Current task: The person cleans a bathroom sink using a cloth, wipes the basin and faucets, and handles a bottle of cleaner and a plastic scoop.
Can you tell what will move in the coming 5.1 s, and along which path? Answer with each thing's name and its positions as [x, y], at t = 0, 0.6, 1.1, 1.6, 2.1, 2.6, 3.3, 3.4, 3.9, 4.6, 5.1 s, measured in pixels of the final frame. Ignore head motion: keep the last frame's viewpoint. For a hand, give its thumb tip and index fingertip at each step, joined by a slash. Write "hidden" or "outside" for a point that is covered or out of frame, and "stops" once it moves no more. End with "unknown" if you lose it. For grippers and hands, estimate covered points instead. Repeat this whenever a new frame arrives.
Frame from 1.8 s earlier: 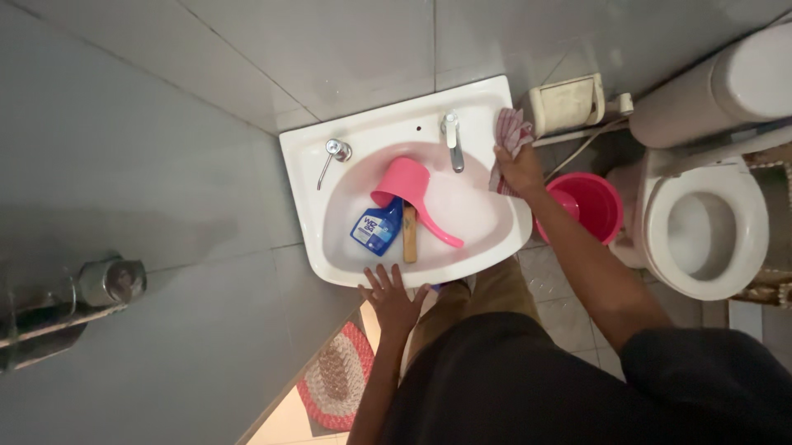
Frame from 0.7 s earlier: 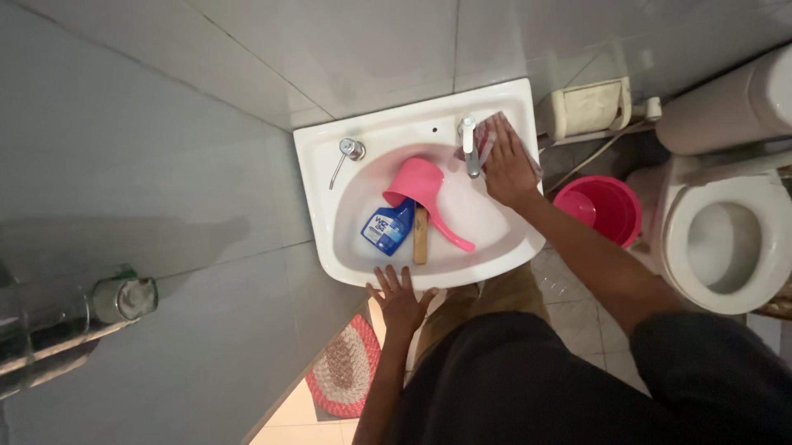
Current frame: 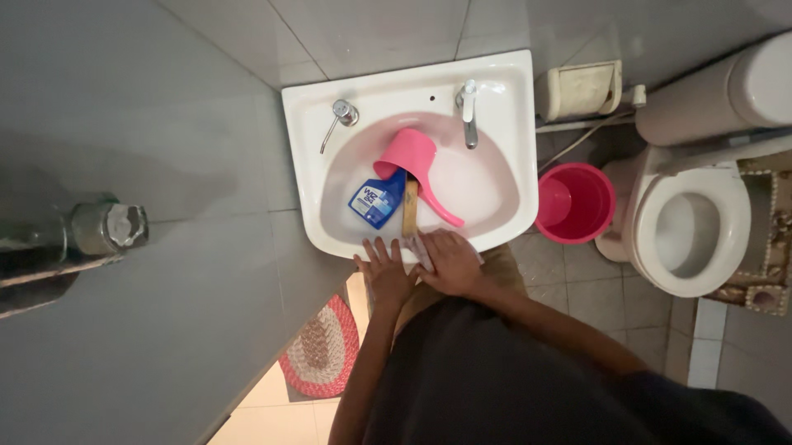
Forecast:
red and white checked cloth: [427, 248] [533, 189] [529, 205] [507, 192] [498, 141] [516, 142] [514, 150] [510, 131] [520, 166] [517, 101] [521, 204]
left hand: [422, 266]/[393, 239] [426, 261]/[393, 239] [425, 260]/[391, 238] [493, 234]/[478, 210] [522, 228]/[495, 206] [533, 225]/[496, 203] [537, 231]/[497, 203] [538, 233]/[496, 205] [532, 232]/[497, 204] [519, 236]/[492, 207] [486, 255]/[450, 228]
right hand: [418, 269]/[420, 235] [524, 193]/[522, 205] [523, 203]/[522, 198] [523, 187]/[507, 192] [510, 117]/[487, 128] [528, 109]/[510, 107] [517, 123]/[495, 136] [518, 105]/[494, 118] [523, 115]/[501, 130] [507, 91]/[487, 106] [522, 175]/[503, 187]

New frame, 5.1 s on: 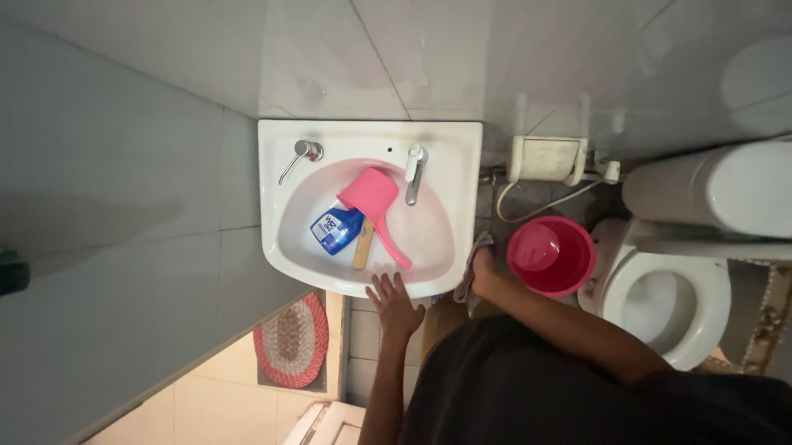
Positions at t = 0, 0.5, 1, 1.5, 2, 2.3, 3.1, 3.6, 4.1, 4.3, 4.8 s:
red and white checked cloth: [473, 262] [478, 241] [465, 228] [465, 257] [470, 239] [472, 192] [489, 153] [468, 178] [468, 171] [472, 193] [465, 155]
left hand: [422, 307]/[394, 273] [417, 311]/[393, 275] [414, 311]/[396, 272] [445, 310]/[425, 267] [453, 299]/[435, 263] [455, 298]/[439, 263] [457, 296]/[447, 261] [457, 300]/[447, 264] [458, 297]/[445, 262] [459, 296]/[447, 262] [464, 294]/[448, 260]
right hand: [479, 235]/[461, 241] [482, 224]/[463, 227] [477, 220]/[457, 225] [471, 240]/[452, 252] [473, 209]/[450, 213] [478, 178]/[460, 187] [494, 141]/[476, 143] [457, 197]/[465, 172] [455, 207]/[460, 167] [466, 218]/[458, 190] [465, 183]/[452, 148]

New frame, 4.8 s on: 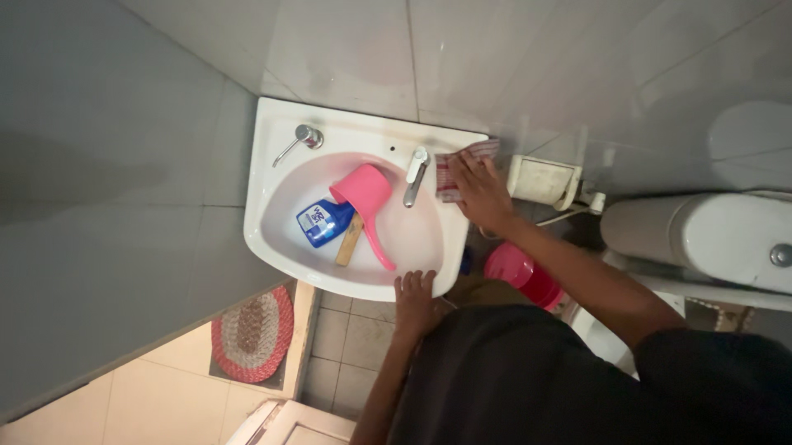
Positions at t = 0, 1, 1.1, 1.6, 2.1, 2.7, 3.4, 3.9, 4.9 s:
red and white checked cloth: [463, 169] [463, 188] [465, 173] [450, 230] [402, 254] [405, 149] [407, 146] [398, 145] [355, 142]
left hand: [442, 306]/[430, 271] [437, 308]/[427, 271] [438, 308]/[427, 271] [439, 303]/[430, 274] [397, 239]/[409, 241] [402, 175]/[410, 140] [396, 160]/[422, 137] [398, 149]/[418, 135] [359, 158]/[366, 133]
right hand: [459, 197]/[451, 160] [455, 210]/[450, 182] [459, 195]/[459, 165] [445, 249]/[435, 232] [393, 288]/[395, 262] [433, 277]/[448, 252] stops

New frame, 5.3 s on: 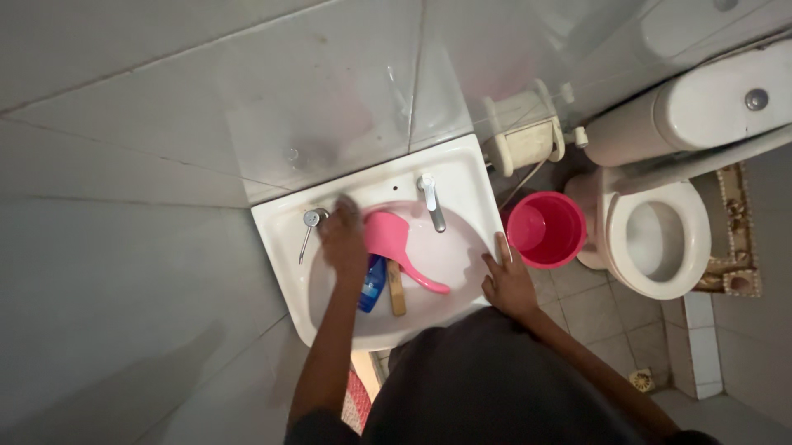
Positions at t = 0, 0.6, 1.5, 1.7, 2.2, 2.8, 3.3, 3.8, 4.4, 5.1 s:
red and white checked cloth: [340, 216] [384, 234] [289, 233] [290, 232] [288, 236] [285, 233] [292, 269] [329, 326] [438, 306] [487, 271]
left hand: [355, 214]/[344, 197] [392, 234]/[382, 208] [292, 240]/[296, 223] [292, 248]/[294, 224] [298, 241]/[297, 220] [292, 239]/[291, 219] [295, 278]/[288, 257] [337, 328]/[327, 314] [429, 313]/[434, 290] [464, 271]/[468, 267]
right hand: [487, 277]/[486, 253] [489, 276]/[487, 254] [491, 278]/[489, 255] [490, 279]/[487, 256] [490, 277]/[489, 254] [490, 278]/[488, 255] [491, 282]/[488, 259] [490, 283]/[487, 260] [453, 285]/[441, 280] [511, 260]/[499, 253]

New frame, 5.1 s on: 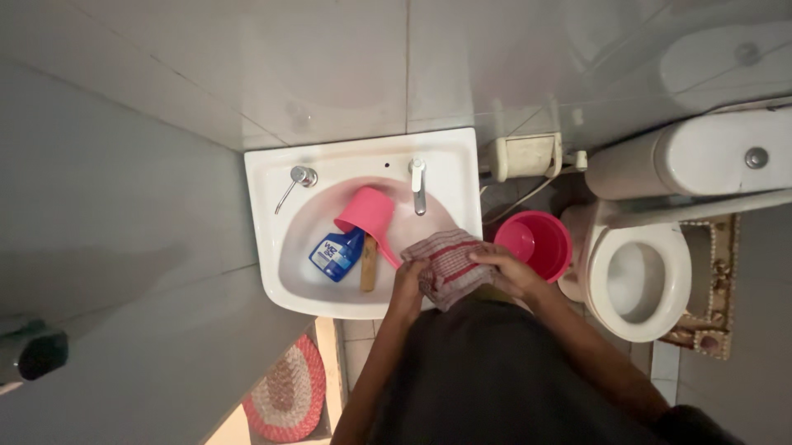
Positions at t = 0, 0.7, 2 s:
red and white checked cloth: [448, 265] [452, 159] [401, 260]
left hand: [426, 261]/[431, 258] [400, 290]/[388, 276] [378, 279]/[393, 279]
right hand: [472, 256]/[463, 249] [449, 204]/[442, 164] [410, 277]/[402, 259]

